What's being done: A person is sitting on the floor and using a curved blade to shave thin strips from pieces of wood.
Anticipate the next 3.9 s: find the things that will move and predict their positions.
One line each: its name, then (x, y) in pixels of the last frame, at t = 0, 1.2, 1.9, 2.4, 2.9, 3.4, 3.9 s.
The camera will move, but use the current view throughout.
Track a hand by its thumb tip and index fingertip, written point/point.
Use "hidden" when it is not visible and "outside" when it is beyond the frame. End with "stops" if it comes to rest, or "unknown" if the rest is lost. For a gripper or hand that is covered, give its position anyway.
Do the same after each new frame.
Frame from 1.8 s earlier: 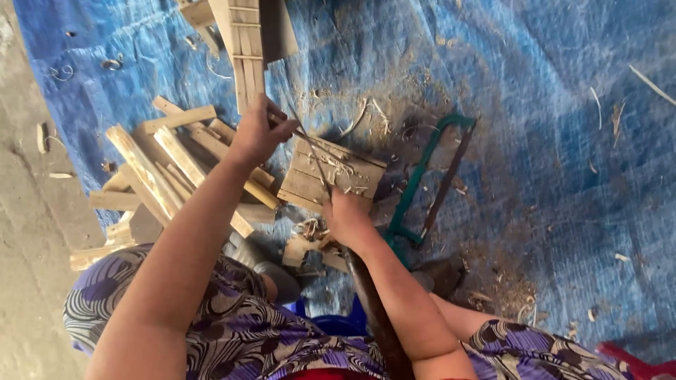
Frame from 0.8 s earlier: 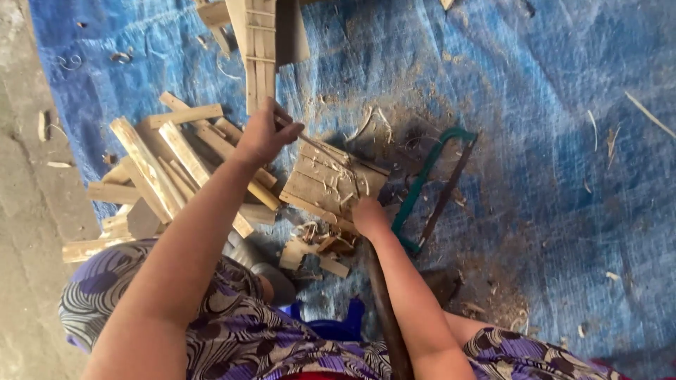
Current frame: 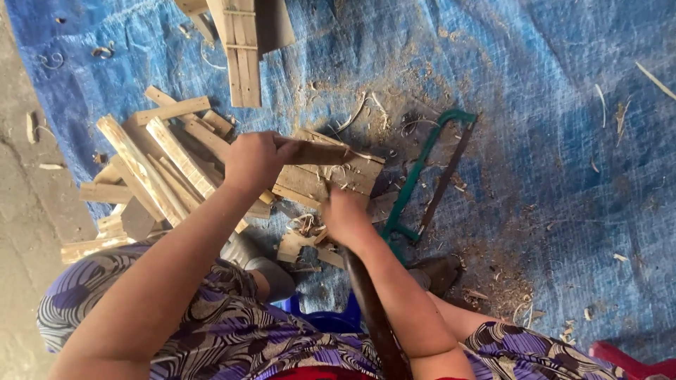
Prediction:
long-handled curved blade: (344, 243) (344, 241) (358, 234) (352, 240) (345, 239) (343, 245) (351, 252)
left hand: (294, 144)/(281, 149) (289, 145)/(284, 150) (293, 141)/(286, 150) (297, 145)/(286, 151) (291, 142)/(285, 149) (292, 155)/(289, 151) (285, 156)/(287, 147)
right hand: (319, 208)/(328, 199) (327, 202)/(332, 194) (342, 192)/(349, 185) (336, 200)/(342, 189) (332, 202)/(336, 189) (326, 206)/(332, 195) (330, 214)/(338, 206)

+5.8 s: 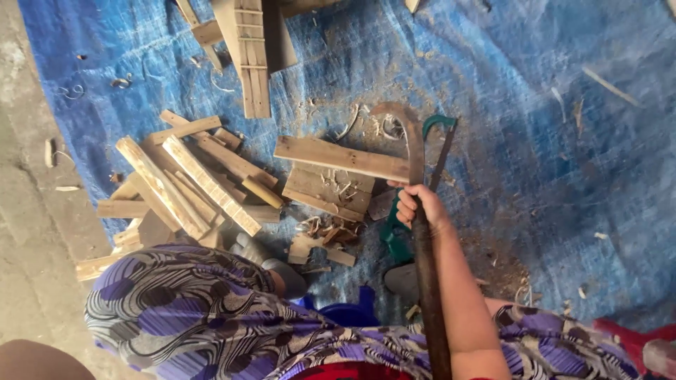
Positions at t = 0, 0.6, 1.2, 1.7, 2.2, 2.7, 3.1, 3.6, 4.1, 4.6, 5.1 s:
long-handled curved blade: (421, 232) (439, 236) (413, 259) (406, 266) (404, 259) (366, 266) (402, 259) (360, 272) (388, 268) (377, 267) (383, 266)
flat wooden slat: (343, 158) (364, 152) (326, 157) (292, 215) (280, 242) (290, 235) (277, 243) (276, 247) (275, 246) (273, 254) (281, 258)
right hand: (409, 189)/(395, 187) (430, 189)/(443, 209) (399, 239)/(411, 252) (378, 244)/(383, 215) (374, 225)/(379, 226) (342, 256)/(346, 250) (384, 228)/(384, 232) (339, 256)/(367, 208) (369, 245)/(374, 201) (356, 246)/(368, 210) (353, 243)/(369, 196)

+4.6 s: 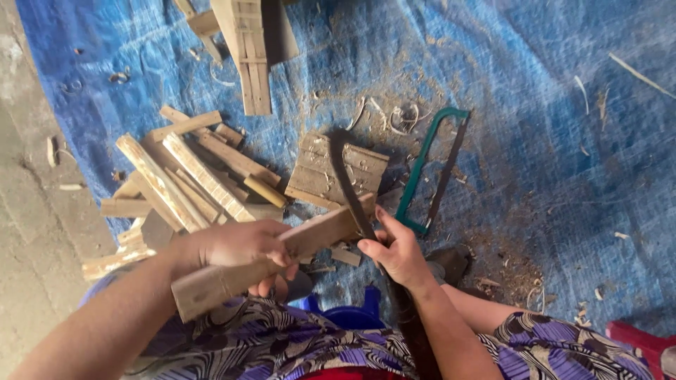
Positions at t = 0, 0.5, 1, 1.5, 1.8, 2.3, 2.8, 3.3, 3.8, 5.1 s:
long-handled curved blade: (384, 266) (390, 266) (388, 267) (394, 261) (431, 251) (393, 260) (392, 261) (404, 254) (388, 258) (391, 254)
flat wooden slat: (275, 256) (284, 260) (279, 260) (307, 268) (295, 264) (293, 266) (293, 266) (311, 252) (315, 220) (304, 218)
left hand: (283, 257)/(297, 263) (293, 261)/(307, 268) (293, 258)/(305, 265) (323, 260)/(328, 262) (311, 251)/(320, 253) (303, 264)/(311, 274) (304, 259)/(316, 265) (315, 262)/(321, 262) (294, 243)/(312, 208) (283, 239)/(304, 199)
right hand: (362, 245)/(375, 205) (359, 243)/(376, 191) (354, 239)/(361, 193) (370, 235)/(373, 193) (410, 216)/(422, 184) (372, 226)/(379, 197) (370, 227)/(378, 196) (386, 220)/(394, 188) (361, 233)/(395, 189) (366, 232)/(384, 189)

